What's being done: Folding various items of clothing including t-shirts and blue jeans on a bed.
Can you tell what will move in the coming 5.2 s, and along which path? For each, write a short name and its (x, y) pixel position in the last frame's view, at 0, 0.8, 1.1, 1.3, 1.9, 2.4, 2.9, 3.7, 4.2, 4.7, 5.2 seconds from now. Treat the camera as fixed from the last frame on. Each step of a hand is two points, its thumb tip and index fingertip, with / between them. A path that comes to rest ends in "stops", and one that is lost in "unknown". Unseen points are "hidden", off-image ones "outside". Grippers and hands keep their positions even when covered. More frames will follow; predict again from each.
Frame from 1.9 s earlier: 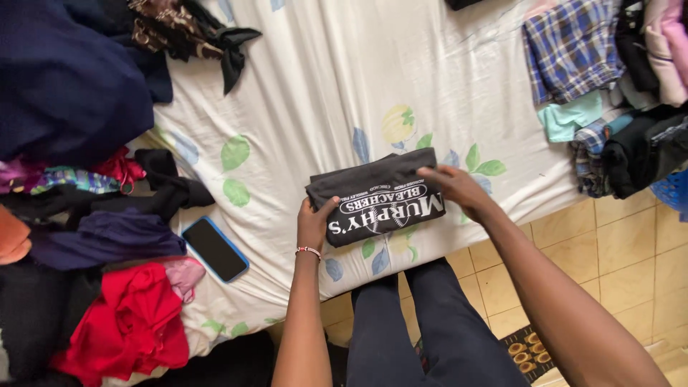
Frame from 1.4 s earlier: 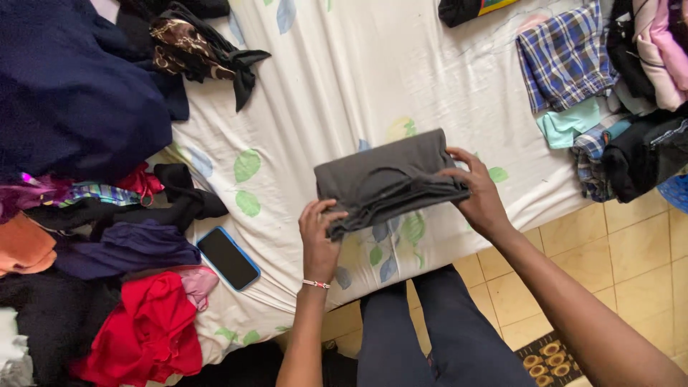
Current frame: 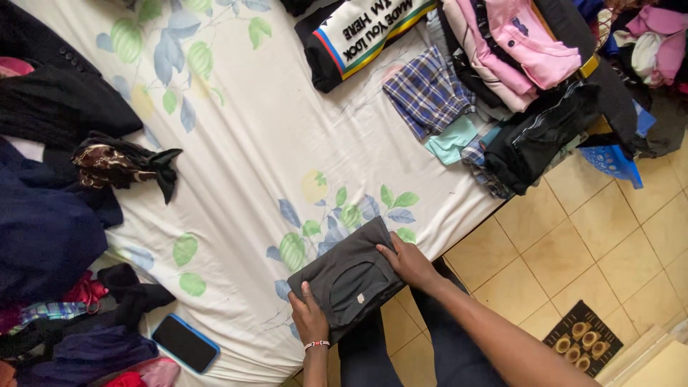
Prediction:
dark grey printed t-shirt: (346, 277) (499, 183) (556, 146) (551, 139) (450, 150) (450, 150) (450, 150) (450, 150) (450, 150) (425, 173) (475, 143)
folded pink top with dark patterned garment: (529, 38) (529, 38) (529, 38) (529, 38) (529, 38) (526, 27) (526, 28) (363, 123) (328, 139) stops
left hand: (305, 284)/(300, 291) (436, 185)/(422, 191) (485, 146)/(469, 157) (477, 142)/(461, 152) (381, 153)/(364, 154) (483, 93)/(476, 95) (508, 31)/(482, 28) (333, 138)/(324, 135) (327, 187)/(334, 194) (369, 200)/(353, 205) (389, 194)/(374, 197)
right hand: (379, 247)/(389, 237) (539, 171)/(530, 170) (596, 143)/(583, 140) (591, 136)/(578, 136) (539, 117)/(542, 102) (533, 84)/(540, 48) (561, 60)/(556, 43) (406, 156)/(393, 144) (418, 170)/(414, 159) (443, 175)/(450, 170) (498, 142)/(493, 142)

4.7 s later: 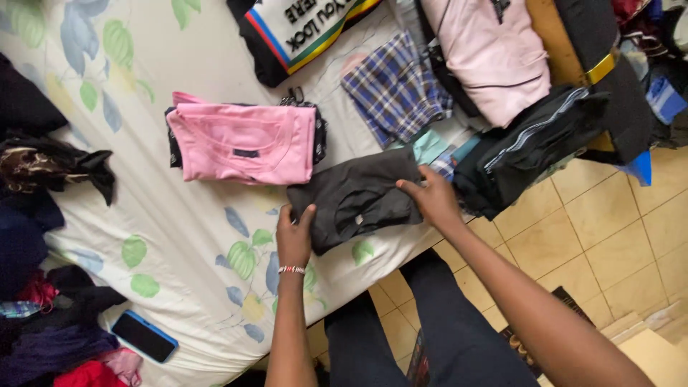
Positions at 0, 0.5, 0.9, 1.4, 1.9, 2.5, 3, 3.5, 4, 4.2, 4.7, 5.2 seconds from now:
dark grey printed t-shirt: (358, 199) (398, 192) (573, 50) (511, 14) (489, 25) (502, 17) (502, 17) (502, 17) (502, 17) hidden hidden hidden
folded pink top with dark patterned garment: (245, 141) (245, 141) (245, 141) (245, 141) (245, 141) (245, 141) (245, 154) (248, 157) (457, 48) outside outside (529, 5)
left hand: (313, 206)/(300, 206) (315, 220)/(304, 218) (533, 151)/(518, 139) (527, 108)/(523, 107) (526, 118)/(541, 120) (398, 150)/(411, 147) (221, 205)/(230, 194) (221, 163)/(211, 153) (387, 27)/(366, 9) outside outside (428, 148)/(402, 133)
right hand: (397, 182)/(411, 172) (450, 166)/(450, 158) outside outside (521, 72)/(525, 43) (470, 35)/(473, 10) (320, 156)/(326, 154) (306, 156)/(305, 148) (511, 120)/(509, 103) (606, 75)/(593, 60) (592, 61)/(566, 59) (569, 147)/(570, 134)

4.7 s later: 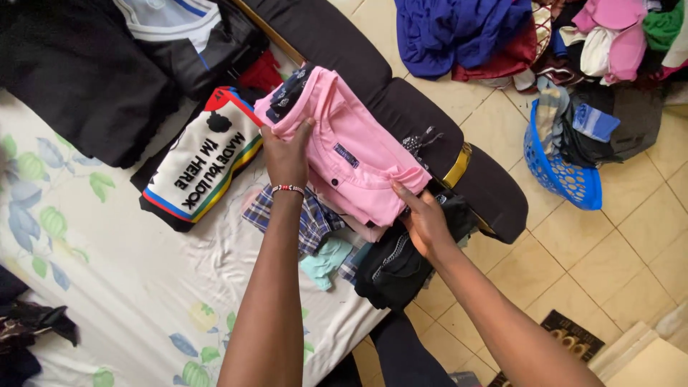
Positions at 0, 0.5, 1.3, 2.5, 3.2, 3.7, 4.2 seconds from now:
folded pink top with dark patterned garment: (344, 145) outside stops
left hand: (310, 120)/(287, 115) (273, 289)/(257, 274) outside outside outside outside outside
right hand: (396, 188)/(390, 178) (395, 264)/(398, 248) outside outside outside outside outside

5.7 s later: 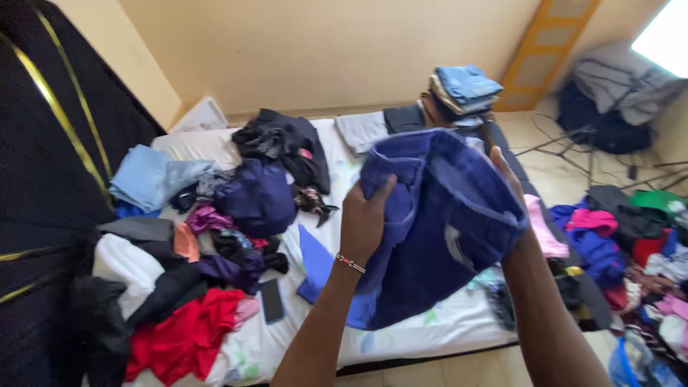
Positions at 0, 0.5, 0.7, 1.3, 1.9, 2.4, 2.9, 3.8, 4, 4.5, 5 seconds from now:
blue jeans: (430, 226) (500, 282) (543, 341) outside outside outside (433, 350) (371, 262) (376, 258) (377, 277) (379, 311)
left hand: (388, 181)/(389, 178) (457, 218)/(497, 225) (504, 282)/(547, 305) outside outside outside (343, 370)/(335, 362) (314, 236)/(299, 236) (322, 298)/(312, 305) outside outside
right hand: (526, 215)/(480, 195) (520, 323)/(557, 267) (527, 296)/(535, 267) outside/(651, 375) outside/(615, 371) (588, 372)/(579, 350) (548, 317)/(543, 305) unknown

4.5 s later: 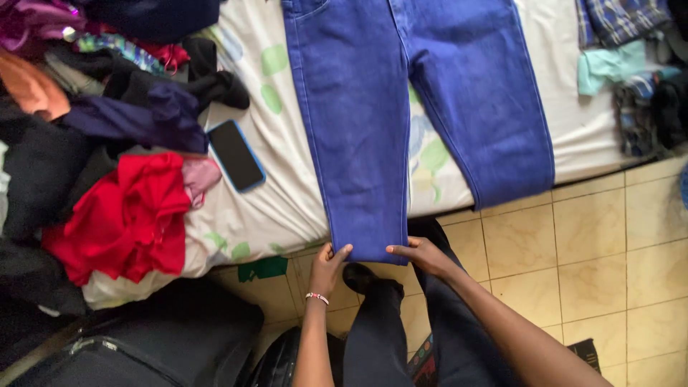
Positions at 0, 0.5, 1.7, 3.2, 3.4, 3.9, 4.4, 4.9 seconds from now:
blue jeans: (409, 81) (407, 156) (414, 38) (436, 51) (436, 51) (454, 98) (547, 110) (458, 66)
left hand: (350, 247)/(348, 244) (371, 363)/(371, 345) (319, 76)/(319, 92) (360, 198)/(348, 190) (433, 221)/(420, 215) (508, 258)/(492, 250) (581, 329)/(567, 304) (513, 249)/(518, 218)
right hand: (389, 250)/(384, 247) (402, 359)/(395, 334) (386, 55)/(393, 49) (460, 201)/(456, 202) (511, 208)/(512, 204) (556, 236)/(541, 231) (680, 324)/(620, 258) (638, 208)/(597, 184)

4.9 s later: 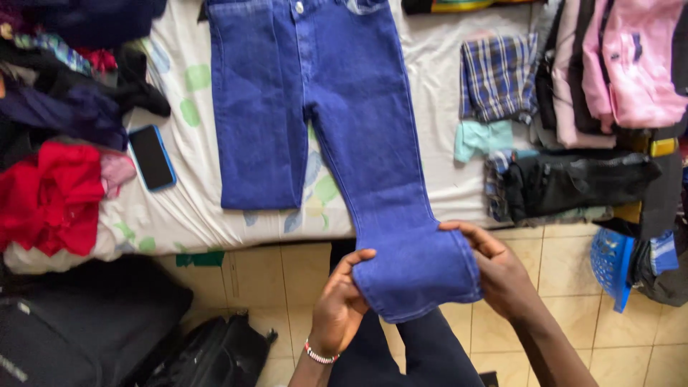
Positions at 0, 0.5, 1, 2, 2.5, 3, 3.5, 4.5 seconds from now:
blue jeans: (317, 118) (320, 81) (314, 74) (322, 99) (322, 99) (324, 87) (330, 108) (350, 62)
left hand: (356, 278)/(370, 252) (331, 55)/(328, 48) (330, 25)/(321, 8) (356, 234)/(357, 235) (231, 201)/(232, 200) (246, 187)/(243, 201) (248, 63)/(228, 62) (362, 47)/(352, 64)
right hand: (460, 255)/(440, 232) (384, 33)/(385, 30) (379, 19)/(380, 26) (400, 221)/(398, 221) (294, 199)/(299, 195) (245, 202)/(237, 159) (264, 192)/(254, 159) (402, 159)/(388, 165)

